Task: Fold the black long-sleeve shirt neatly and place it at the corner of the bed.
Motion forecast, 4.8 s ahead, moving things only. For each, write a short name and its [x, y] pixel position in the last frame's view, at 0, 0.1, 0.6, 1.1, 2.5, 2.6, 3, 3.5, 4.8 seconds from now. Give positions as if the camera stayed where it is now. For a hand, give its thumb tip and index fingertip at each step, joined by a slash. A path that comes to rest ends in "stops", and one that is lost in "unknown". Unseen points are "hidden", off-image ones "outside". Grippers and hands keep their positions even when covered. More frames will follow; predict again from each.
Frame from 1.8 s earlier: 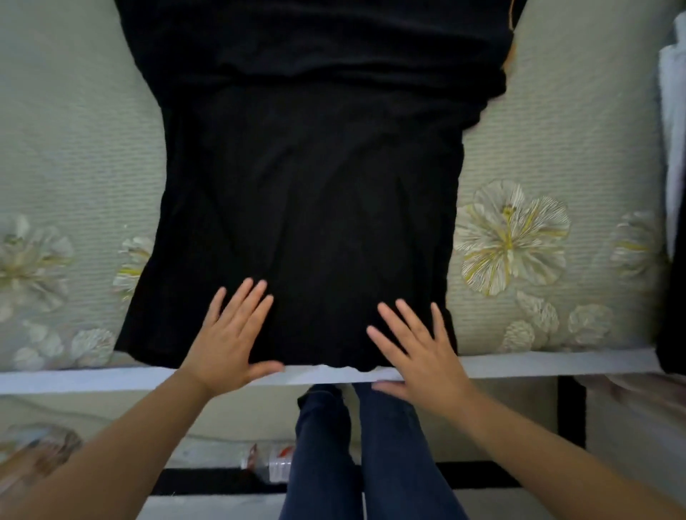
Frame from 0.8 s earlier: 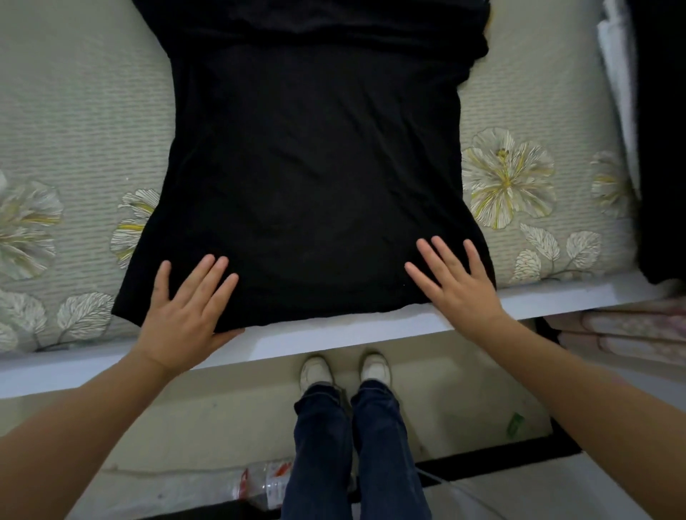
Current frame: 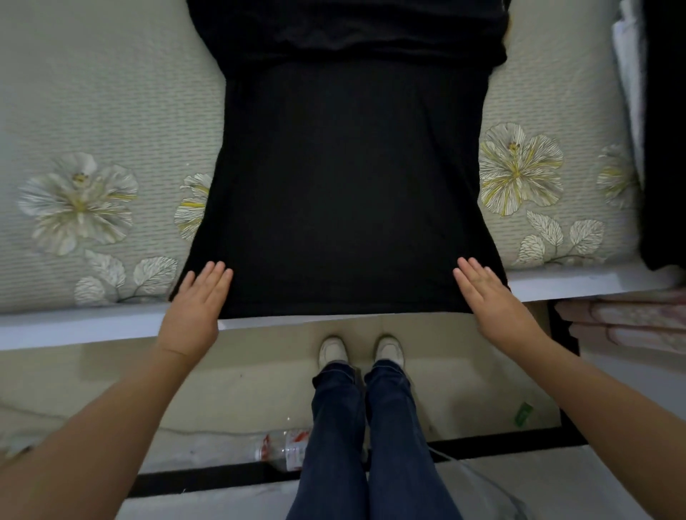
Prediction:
black polo shirt with orange trim: [352, 139] [352, 149] [357, 84] [355, 30] [352, 53] [356, 45] [374, 67] [410, 54] [286, 50]
left hand: [191, 317]/[213, 278] [184, 348]/[212, 309] [166, 121]/[181, 114] outside [208, 130]/[189, 119] [216, 119]/[191, 89] outside outside [151, 12]/[188, 2]
right hand: [505, 317]/[468, 274] [512, 340]/[470, 295] [540, 103]/[525, 63] outside [496, 115]/[500, 122] [491, 112]/[502, 110] [473, 98]/[480, 104] [483, 92]/[500, 100] [192, 170]/[208, 146]

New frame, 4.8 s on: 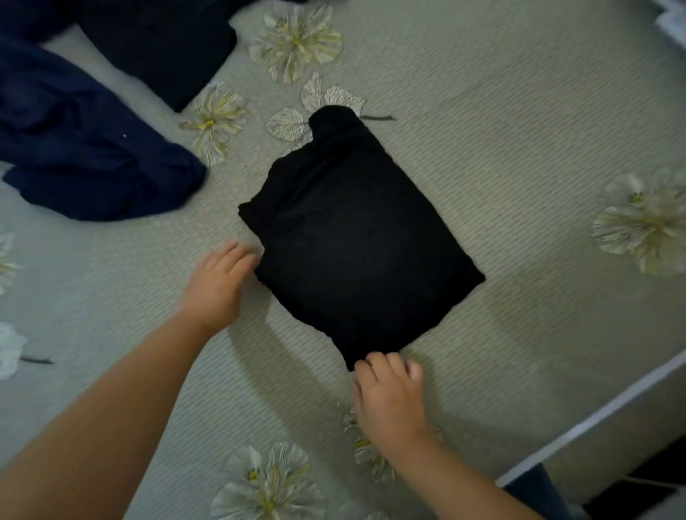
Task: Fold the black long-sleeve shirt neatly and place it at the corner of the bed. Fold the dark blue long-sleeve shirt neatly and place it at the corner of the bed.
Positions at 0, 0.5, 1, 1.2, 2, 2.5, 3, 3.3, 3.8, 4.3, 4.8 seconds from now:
black polo shirt with orange trim: [359, 241] [359, 229] [401, 212] [483, 198] outside outside outside hidden hidden hidden hidden
dark blue long-sleeve shirt: [86, 139] [86, 139] [86, 139] [86, 139] [86, 139] [86, 139] [86, 139] [86, 139] [86, 139] [42, 171] [24, 172]
left hand: [227, 284]/[249, 252] [310, 315]/[326, 243] [330, 270]/[359, 237] [412, 207]/[449, 174] outside outside [354, 270]/[319, 213] outside outside [131, 334]/[115, 319] [135, 335]/[114, 316]
right hand: [350, 415]/[355, 387] [316, 341]/[354, 284] [452, 284]/[442, 233] [568, 244]/[558, 176] outside outside [451, 279]/[437, 206] outside [73, 344]/[74, 280] [163, 204]/[154, 166] [249, 285]/[241, 284]

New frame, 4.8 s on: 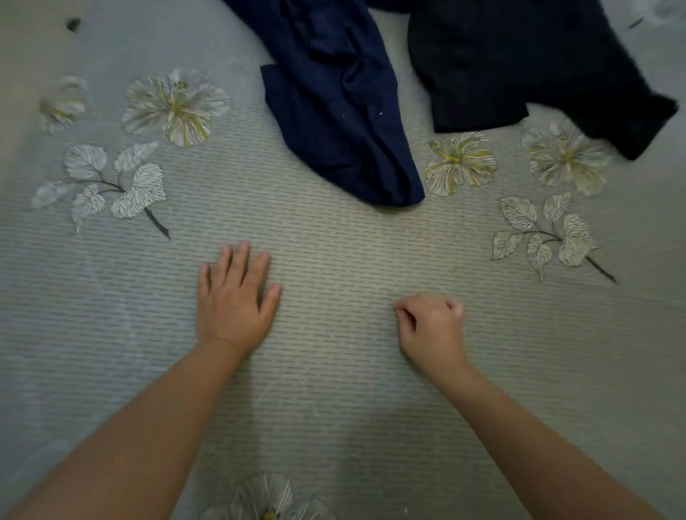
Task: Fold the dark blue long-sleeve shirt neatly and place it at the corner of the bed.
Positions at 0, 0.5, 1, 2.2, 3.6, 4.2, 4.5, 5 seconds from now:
dark blue long-sleeve shirt: [338, 91] [340, 100] [365, 247] [398, 351] hidden hidden hidden hidden
left hand: [280, 282]/[258, 245] [281, 287]/[262, 245] [349, 367]/[333, 321] [410, 451]/[380, 417] unknown
right hand: [399, 318]/[394, 312] [389, 189]/[387, 177] [445, 495]/[427, 461] outside unknown

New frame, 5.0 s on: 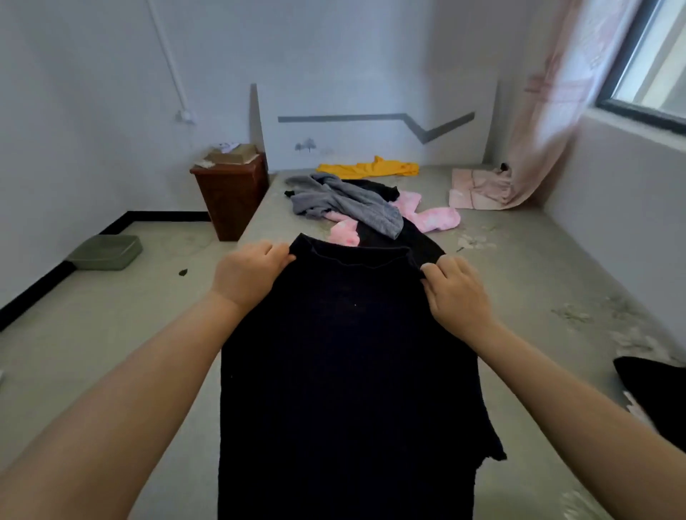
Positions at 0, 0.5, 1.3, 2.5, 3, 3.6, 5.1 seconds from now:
dark blue long-sleeve shirt: [348, 402] [329, 378] [337, 403] [341, 382] [354, 390] [353, 391] [325, 414]
left hand: [292, 255]/[271, 264] [300, 286]/[283, 301] [342, 367]/[331, 351] [367, 359]/[357, 353] [378, 360]/[371, 344] [379, 358]/[373, 341] [271, 384]/[266, 371]
right hand: [428, 275]/[430, 280] [385, 306]/[385, 304] [409, 385]/[415, 380] [449, 321]/[451, 321] [474, 382]/[491, 379] [526, 396]/[538, 400] [315, 387]/[316, 372]

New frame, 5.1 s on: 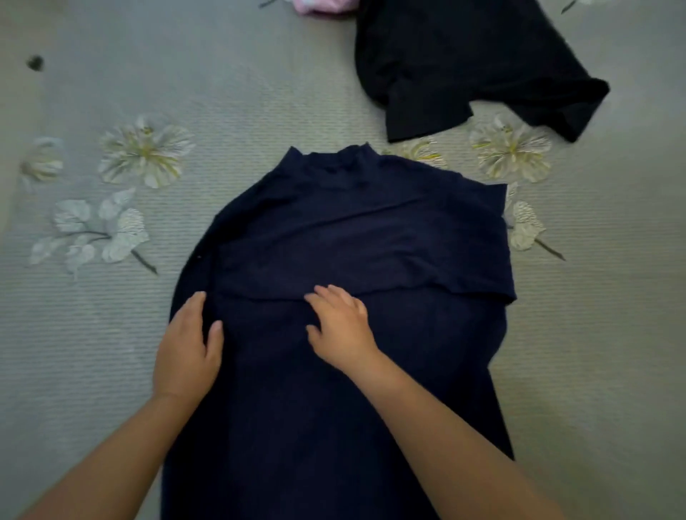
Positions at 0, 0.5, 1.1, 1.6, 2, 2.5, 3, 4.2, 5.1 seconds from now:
dark blue long-sleeve shirt: [332, 370] [340, 355] [335, 392] [267, 434] [229, 383] [185, 349] [233, 390] [347, 332] [344, 325]
left hand: [216, 325]/[201, 294] [285, 296]/[271, 259] [193, 481]/[156, 461] outside outside outside outside [249, 287]/[245, 277] [276, 253]/[268, 229]
right hand: [307, 320]/[306, 287] [482, 295]/[470, 255] [327, 381]/[312, 347] [201, 349]/[182, 322] [178, 249]/[172, 228] [132, 253]/[110, 228] [242, 347]/[233, 313] [447, 242]/[451, 219] [441, 260]/[449, 237]

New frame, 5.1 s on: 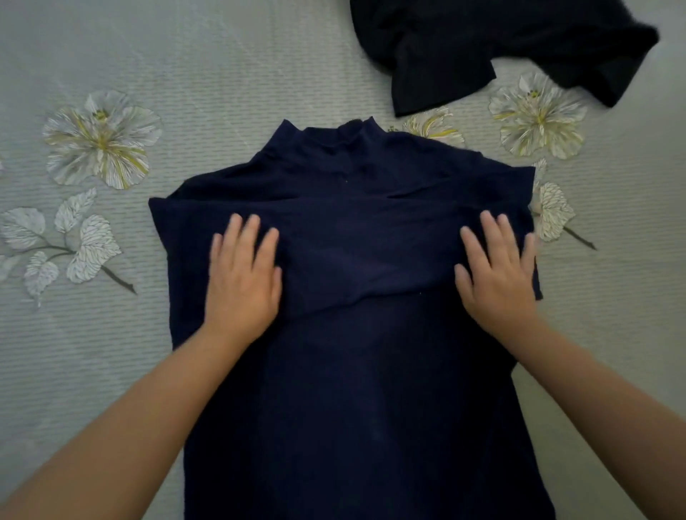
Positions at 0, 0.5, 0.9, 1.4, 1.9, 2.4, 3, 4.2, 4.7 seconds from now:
dark blue long-sleeve shirt: [354, 343] [355, 378] [361, 412] [369, 462] [381, 489] outside outside [352, 314] [379, 312]
left hand: [270, 264]/[259, 234] [322, 474]/[283, 439] outside outside outside outside outside [296, 349]/[278, 320] [416, 308]/[425, 275]
right hand: [462, 262]/[470, 233] [512, 456]/[527, 455] [562, 504]/[574, 479] outside outside outside [678, 516]/[646, 474] [452, 354]/[464, 326] [513, 369]/[557, 356]

